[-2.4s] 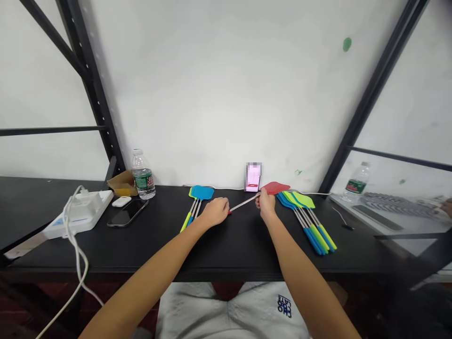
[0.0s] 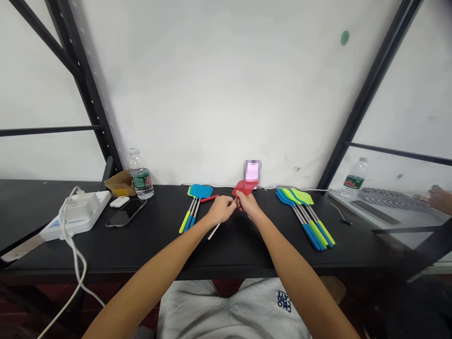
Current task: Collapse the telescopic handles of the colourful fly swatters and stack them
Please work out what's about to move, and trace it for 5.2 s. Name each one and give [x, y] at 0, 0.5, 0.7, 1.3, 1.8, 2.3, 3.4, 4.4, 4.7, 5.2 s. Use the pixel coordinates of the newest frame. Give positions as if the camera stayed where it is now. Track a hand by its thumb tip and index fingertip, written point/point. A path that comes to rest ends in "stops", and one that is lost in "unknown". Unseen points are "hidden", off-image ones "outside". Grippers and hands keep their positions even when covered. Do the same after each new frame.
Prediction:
red fly swatter head: [244, 187] [267, 186] [241, 197] [239, 197] [238, 199] [238, 200] [246, 190] stops
telescopic metal rod: [218, 225] [216, 216] [217, 217] [219, 221] [218, 224] [218, 224] [219, 224] [232, 203] stops
left hand: [234, 204]/[232, 211] [227, 200]/[225, 208] [229, 201]/[226, 209] [231, 211]/[228, 215] [232, 215]/[228, 216] [232, 215]/[228, 216] [233, 214]/[229, 216] [232, 205]/[231, 211] stops
right hand: [235, 192]/[238, 200] [253, 190]/[257, 195] [241, 199]/[245, 206] [244, 202]/[250, 209] [245, 202]/[250, 209] [244, 202]/[249, 209] [242, 199]/[242, 205] [241, 193]/[240, 196] stops

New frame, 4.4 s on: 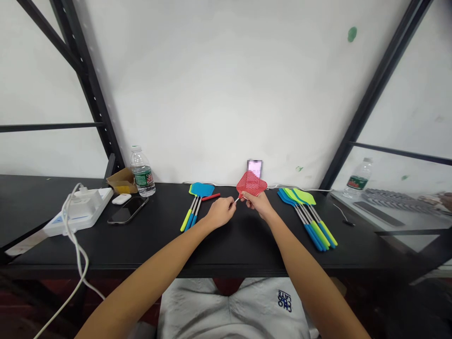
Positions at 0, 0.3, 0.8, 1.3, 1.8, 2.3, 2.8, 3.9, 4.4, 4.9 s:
red fly swatter head: [251, 185] [252, 186] [250, 188] [247, 189] [251, 188] [256, 186] [264, 183] [300, 189] stops
telescopic metal rod: [234, 202] [235, 200] [235, 202] [234, 203] [236, 203] [237, 200] [242, 199] [248, 189] stops
red handle grip: [211, 197] [211, 197] [211, 197] [211, 197] [211, 197] [211, 197] [211, 197] [215, 196] [217, 197] [220, 203]
left hand: [235, 204]/[233, 210] [235, 203]/[233, 209] [235, 204]/[233, 210] [234, 204]/[233, 210] [236, 205]/[234, 210] [237, 203]/[235, 209] [238, 204]/[236, 209] [210, 199]/[210, 195] [214, 202]/[213, 198] [213, 207]/[213, 204]
right hand: [243, 192]/[242, 195] [243, 192]/[243, 196] [242, 194]/[244, 198] [239, 195]/[242, 200] [235, 196]/[244, 202] [238, 193]/[246, 198] [245, 189]/[254, 195] [276, 186]/[281, 192] [277, 187]/[281, 192] unknown

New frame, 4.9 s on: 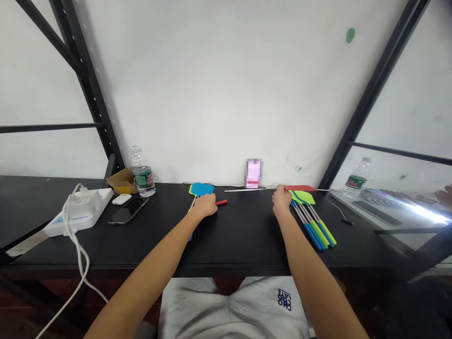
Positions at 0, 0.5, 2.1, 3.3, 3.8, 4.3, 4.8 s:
red fly swatter head: [301, 188] [303, 187] [309, 188] [301, 187] [300, 187] [299, 186] [281, 183]
telescopic metal rod: [250, 192] [251, 194] [254, 196] [253, 198] [253, 200] [254, 199] [249, 199]
red handle grip: [220, 202] [219, 201] [224, 204] [225, 206] [230, 209] [229, 208] [234, 206]
left hand: [214, 207]/[213, 204] [216, 211]/[215, 206] [221, 207]/[218, 206] [227, 209]/[219, 208] [235, 211]/[229, 215] [234, 210]/[229, 214] [236, 208]/[233, 211]

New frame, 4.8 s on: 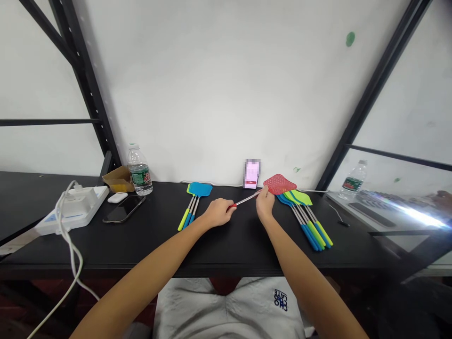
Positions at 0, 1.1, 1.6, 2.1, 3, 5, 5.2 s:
red fly swatter head: [280, 184] [278, 179] [266, 179] [249, 187] [209, 188] stops
telescopic metal rod: [247, 199] [247, 198] [243, 200] [234, 203] hidden hidden hidden
red handle grip: [232, 206] [233, 207] [231, 209] [213, 232] [200, 227] [193, 232] [193, 233]
blue fly swatter: [284, 199] [284, 199] [284, 199] [284, 199] [282, 193] [270, 195] [267, 196]
left hand: [234, 208]/[231, 211] [237, 208]/[233, 213] [238, 208]/[233, 212] [234, 207]/[230, 212] [210, 205]/[206, 203] [206, 202]/[202, 198] [207, 197]/[202, 195]
right hand: [267, 185]/[256, 193] [261, 185]/[254, 195] [250, 187]/[248, 200] [238, 195]/[240, 209] [274, 196]/[283, 196] [276, 206]/[279, 201] unknown

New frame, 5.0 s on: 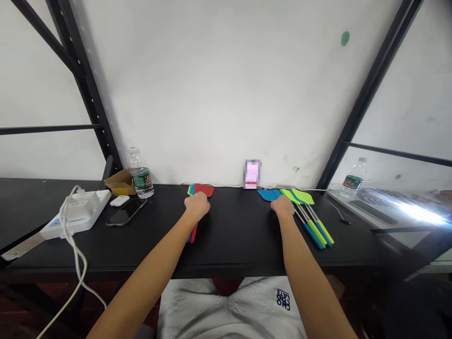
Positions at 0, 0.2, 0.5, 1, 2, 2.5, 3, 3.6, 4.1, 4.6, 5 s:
red handle grip: [194, 234] [194, 234] [196, 220] stops
blue fly swatter: [269, 195] [265, 196] [259, 197] [236, 198] [228, 196] [238, 194] [263, 194] [292, 195] [279, 190] [271, 187] [266, 186]
left hand: [206, 203]/[202, 200] [207, 198]/[202, 197] [208, 198]/[202, 198] [214, 198]/[208, 199] [221, 186]/[218, 192] [213, 186]/[220, 193] [222, 188]/[223, 197] [228, 193]/[223, 202] [235, 206]/[230, 207] [240, 218]/[235, 218] [242, 220]/[238, 222]

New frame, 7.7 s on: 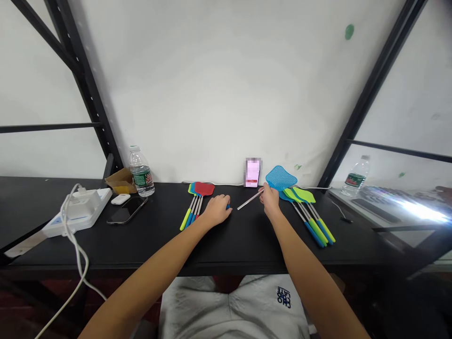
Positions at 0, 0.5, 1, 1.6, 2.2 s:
left hand: [231, 209]/[229, 205] [230, 210]/[228, 206] [233, 205]/[229, 206] [241, 201]/[238, 209] [238, 203]/[235, 211]

